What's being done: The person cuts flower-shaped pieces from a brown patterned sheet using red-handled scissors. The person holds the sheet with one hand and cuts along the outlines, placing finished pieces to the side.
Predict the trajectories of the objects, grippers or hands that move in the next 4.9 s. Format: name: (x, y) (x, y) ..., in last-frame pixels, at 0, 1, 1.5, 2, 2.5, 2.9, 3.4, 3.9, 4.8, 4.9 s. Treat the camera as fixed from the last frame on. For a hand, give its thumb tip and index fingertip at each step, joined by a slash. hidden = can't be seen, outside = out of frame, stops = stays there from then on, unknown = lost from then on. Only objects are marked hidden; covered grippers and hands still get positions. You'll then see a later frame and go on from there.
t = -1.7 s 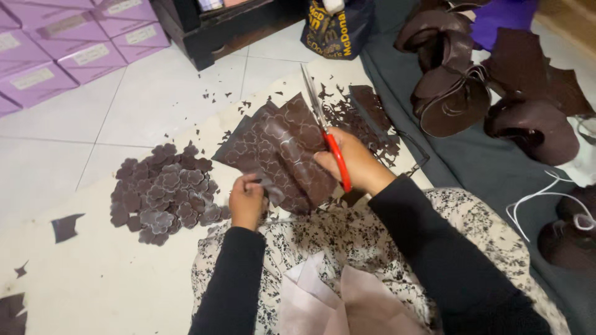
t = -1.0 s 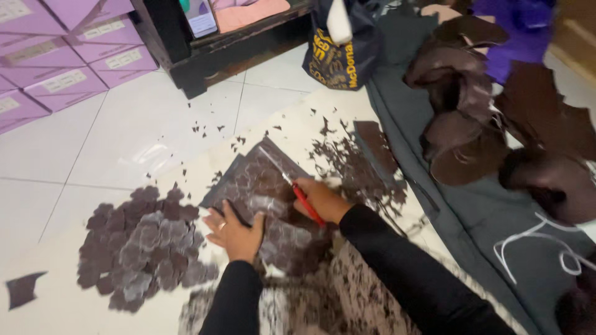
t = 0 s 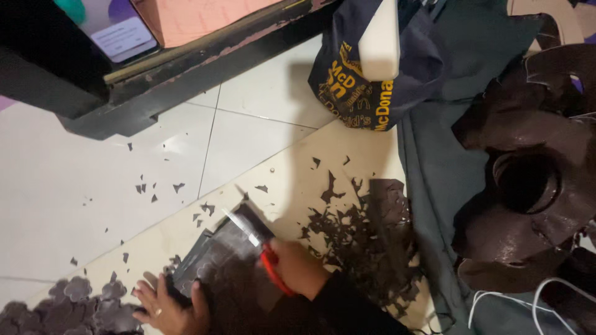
red-handled scissors: (263, 248) (288, 242) (285, 241) (284, 239) (282, 240) (276, 227) (272, 220) (269, 221) (269, 224) (276, 222)
left hand: (198, 280)/(160, 272) (204, 282)/(169, 273) (204, 284)/(171, 271) (203, 283)/(169, 273) (201, 281)/(169, 271) (241, 307)/outside (251, 299)/outside (250, 300)/outside (251, 297)/outside (250, 294)/outside
right hand: (261, 258)/(271, 253) (292, 257)/(300, 241) (290, 261)/(296, 235) (286, 260)/(294, 233) (283, 262)/(290, 232) (273, 245)/(280, 218) (264, 239)/(277, 215) (264, 242)/(277, 220) (258, 254)/(280, 217) (265, 248)/(282, 222)

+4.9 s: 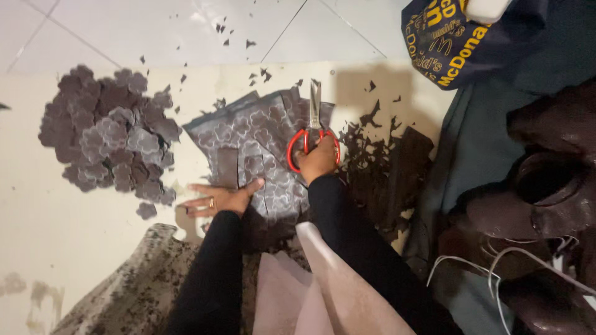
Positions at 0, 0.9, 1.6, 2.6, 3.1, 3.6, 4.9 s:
red-handled scissors: (314, 130) (319, 145) (321, 164) (323, 159) (320, 163) (320, 162) (319, 120)
left hand: (263, 179)/(183, 186) (262, 168)/(180, 179) (285, 202)/(210, 169) (287, 205)/(213, 174) (266, 209)/(215, 167) (257, 221)/(217, 166) (255, 162)/(244, 150)
right hand: (294, 147)/(318, 133) (307, 156)/(328, 137) (309, 173)/(325, 164) (310, 179)/(326, 170) (307, 176)/(323, 166) (308, 176)/(324, 165) (309, 150)/(319, 128)

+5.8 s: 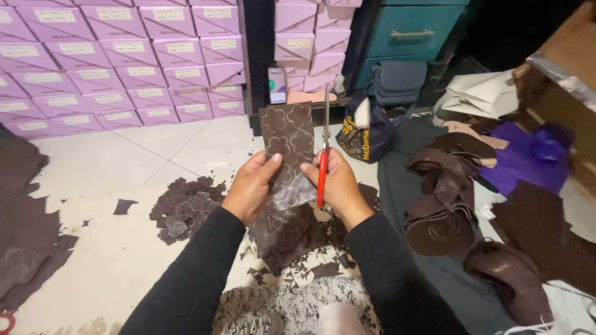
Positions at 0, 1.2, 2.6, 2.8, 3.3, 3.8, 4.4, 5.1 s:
red-handled scissors: (325, 151) (319, 152) (298, 154) (305, 152) (291, 169) (294, 165) (296, 168) (308, 161)
brown rectangular piece with flower outlines: (290, 154) (271, 143) (275, 131) (275, 129) (249, 119) (261, 114) (259, 116) (274, 125)
left hand: (277, 157)/(287, 151) (272, 169)/(278, 161) (266, 155)/(272, 144) (266, 156)/(272, 143) (251, 145)/(247, 127) (255, 143)/(245, 112) (258, 152)/(251, 124) (265, 161)/(264, 136)
right hand: (303, 168)/(315, 163) (300, 168)/(310, 165) (285, 161)/(292, 163) (286, 158)/(294, 160) (281, 170)/(280, 185) (288, 164)/(279, 180) (291, 168)/(281, 185) (286, 172)/(294, 172)

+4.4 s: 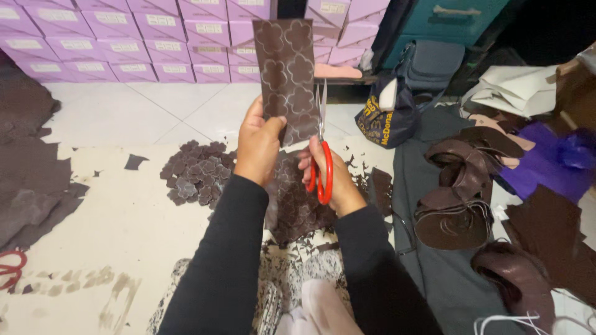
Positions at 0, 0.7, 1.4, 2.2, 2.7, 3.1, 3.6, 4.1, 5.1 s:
red-handled scissors: (320, 141) (334, 136) (329, 141) (307, 164) (305, 163) (307, 160) (308, 157) (310, 158) (315, 160)
brown rectangular piece with flower outlines: (287, 81) (301, 93) (297, 92) (270, 78) (278, 80) (276, 76) (277, 74) (273, 74) (282, 80)
left hand: (283, 120)/(279, 88) (290, 130)/(292, 103) (288, 128)/(288, 102) (275, 111)/(269, 91) (282, 121)/(271, 79) (282, 120)/(269, 78) (291, 123)/(265, 73) (287, 122)/(262, 74) (293, 124)/(269, 74)
right hand: (316, 141)/(302, 157) (310, 145)/(317, 146) (317, 142)/(312, 152) (298, 172)/(299, 185) (298, 174)/(298, 183) (301, 168)/(298, 184) (304, 165)/(297, 181) (305, 165)/(306, 187) (310, 168)/(310, 188)

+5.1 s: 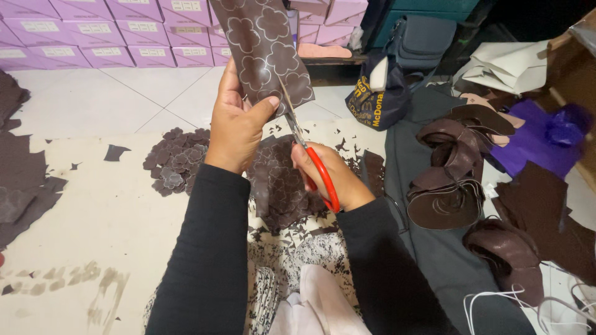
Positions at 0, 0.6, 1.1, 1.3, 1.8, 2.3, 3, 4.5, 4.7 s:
brown rectangular piece with flower outlines: (262, 51) (261, 51) (257, 48) (258, 49) (258, 50) (267, 59) (271, 64) (282, 66) (281, 66)
left hand: (276, 100)/(247, 46) (275, 99)/(246, 46) (272, 97)/(244, 47) (271, 101)/(245, 49) (274, 100)/(249, 48) (278, 107)/(255, 54) (278, 106)/(257, 57) (282, 105)/(274, 72) (281, 105)/(275, 73)

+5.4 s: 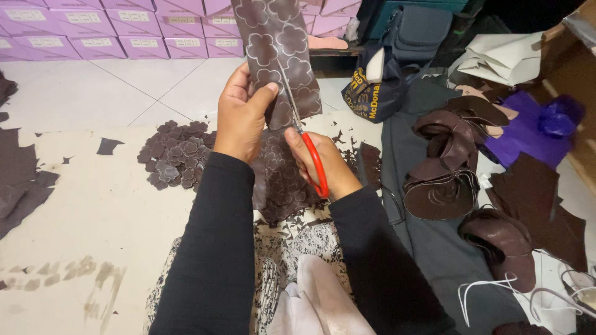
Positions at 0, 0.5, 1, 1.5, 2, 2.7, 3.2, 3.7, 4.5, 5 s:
brown rectangular piece with flower outlines: (277, 56) (278, 55) (276, 57) (280, 60) (287, 61) (283, 61) (283, 64) (281, 63) (276, 73) (280, 80)
left hand: (273, 87)/(269, 61) (276, 86)/(273, 60) (273, 85)/(269, 61) (278, 87)/(276, 62) (284, 90)/(280, 63) (281, 90)/(275, 59) (279, 87)/(273, 59) (278, 88)/(273, 61) (271, 85)/(270, 69) (277, 96)/(277, 79)

